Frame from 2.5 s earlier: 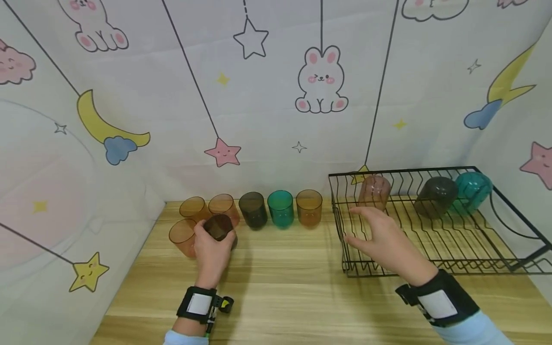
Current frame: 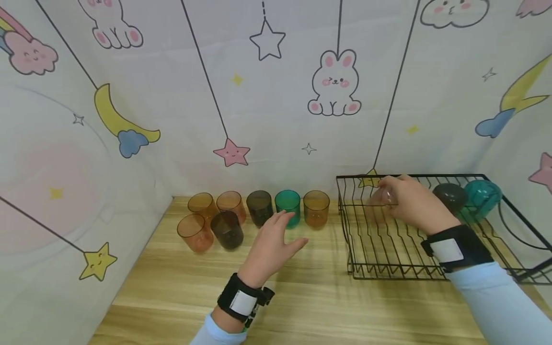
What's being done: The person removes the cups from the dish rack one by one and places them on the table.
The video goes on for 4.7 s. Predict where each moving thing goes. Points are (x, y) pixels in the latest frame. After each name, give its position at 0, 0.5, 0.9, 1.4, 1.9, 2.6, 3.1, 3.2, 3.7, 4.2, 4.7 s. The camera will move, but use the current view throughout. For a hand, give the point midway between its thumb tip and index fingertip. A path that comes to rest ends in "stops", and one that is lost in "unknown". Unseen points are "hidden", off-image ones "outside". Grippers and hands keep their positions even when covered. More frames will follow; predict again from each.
translucent pink cup: (383, 197) (371, 192) (348, 197) (337, 200) (336, 205) (336, 212) (331, 215) (329, 216) (323, 217) (320, 218) (267, 223)
left hand: (296, 225) (302, 225) (314, 224) (310, 217) (308, 209) (309, 209) (312, 207) (313, 207) (320, 209) (320, 212) (274, 215)
right hand: (376, 197) (370, 191) (348, 200) (338, 203) (333, 210) (327, 219) (321, 220) (320, 221) (315, 226) (314, 227) (318, 225)

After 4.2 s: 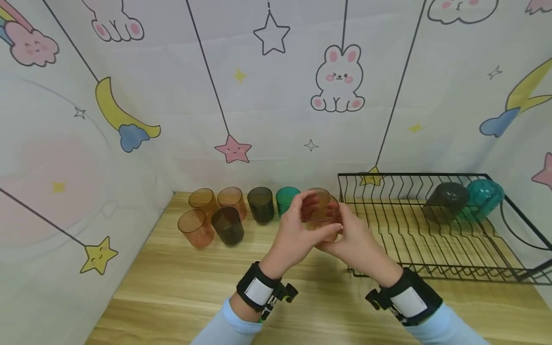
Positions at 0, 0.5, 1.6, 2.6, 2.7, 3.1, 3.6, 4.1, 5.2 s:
translucent pink cup: (321, 214) (268, 218) (258, 225) stops
translucent dark gray cup: (446, 201) (446, 201) (446, 201) (446, 201) (446, 201) (444, 203) (444, 201) (410, 192) (340, 194)
left hand: (321, 207) (274, 211) (257, 216) (296, 217) (299, 219) (302, 224) (302, 225) (303, 225) (298, 215)
right hand: (314, 222) (319, 221) (332, 219) (411, 195) (413, 196) (422, 200) (426, 201) (406, 189) (339, 197)

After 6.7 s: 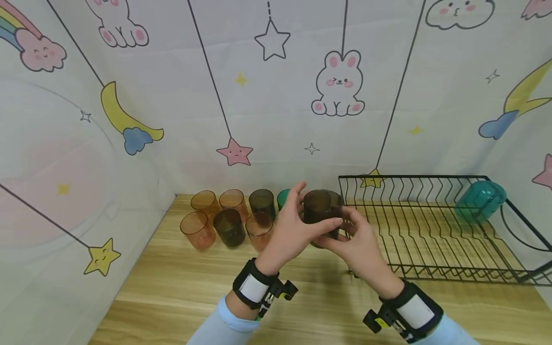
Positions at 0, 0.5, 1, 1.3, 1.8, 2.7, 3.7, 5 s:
translucent dark gray cup: (323, 217) (322, 217) (323, 217) (321, 216) (302, 217) (291, 226) (287, 227) (286, 228)
left hand: (313, 197) (323, 205) (324, 207) (322, 207) (302, 207) (289, 218) (286, 214) (323, 232)
right hand: (318, 221) (320, 222) (318, 224) (320, 224) (340, 215) (342, 220) (342, 219) (455, 191)

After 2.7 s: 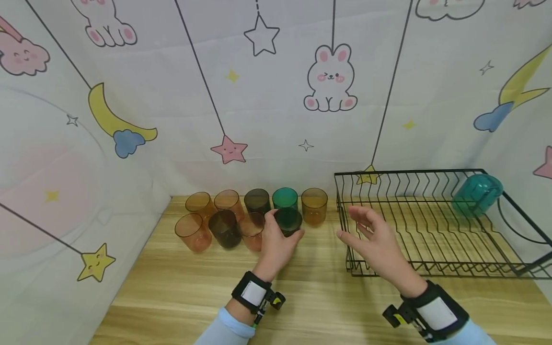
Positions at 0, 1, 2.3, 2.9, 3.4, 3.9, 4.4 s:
translucent teal cup: (477, 195) (477, 195) (477, 195) (464, 198) (462, 199) (438, 191) (407, 192)
left hand: (285, 218) (281, 214) (319, 232) (320, 235) (319, 234) (318, 230) (316, 228)
right hand: (338, 219) (338, 217) (452, 186) (459, 188) (458, 192) (432, 190) (401, 193)

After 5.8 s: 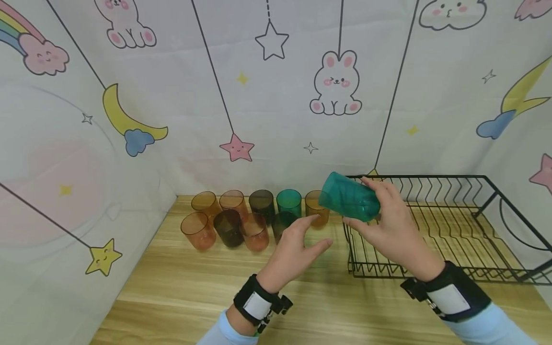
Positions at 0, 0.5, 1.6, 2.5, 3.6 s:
translucent teal cup: (349, 197) (350, 196) (341, 209) (333, 213) (326, 221)
left hand: (320, 225) (318, 225) (310, 200) (329, 203) (323, 213)
right hand: (348, 200) (348, 201) (336, 215) (329, 221) (349, 218)

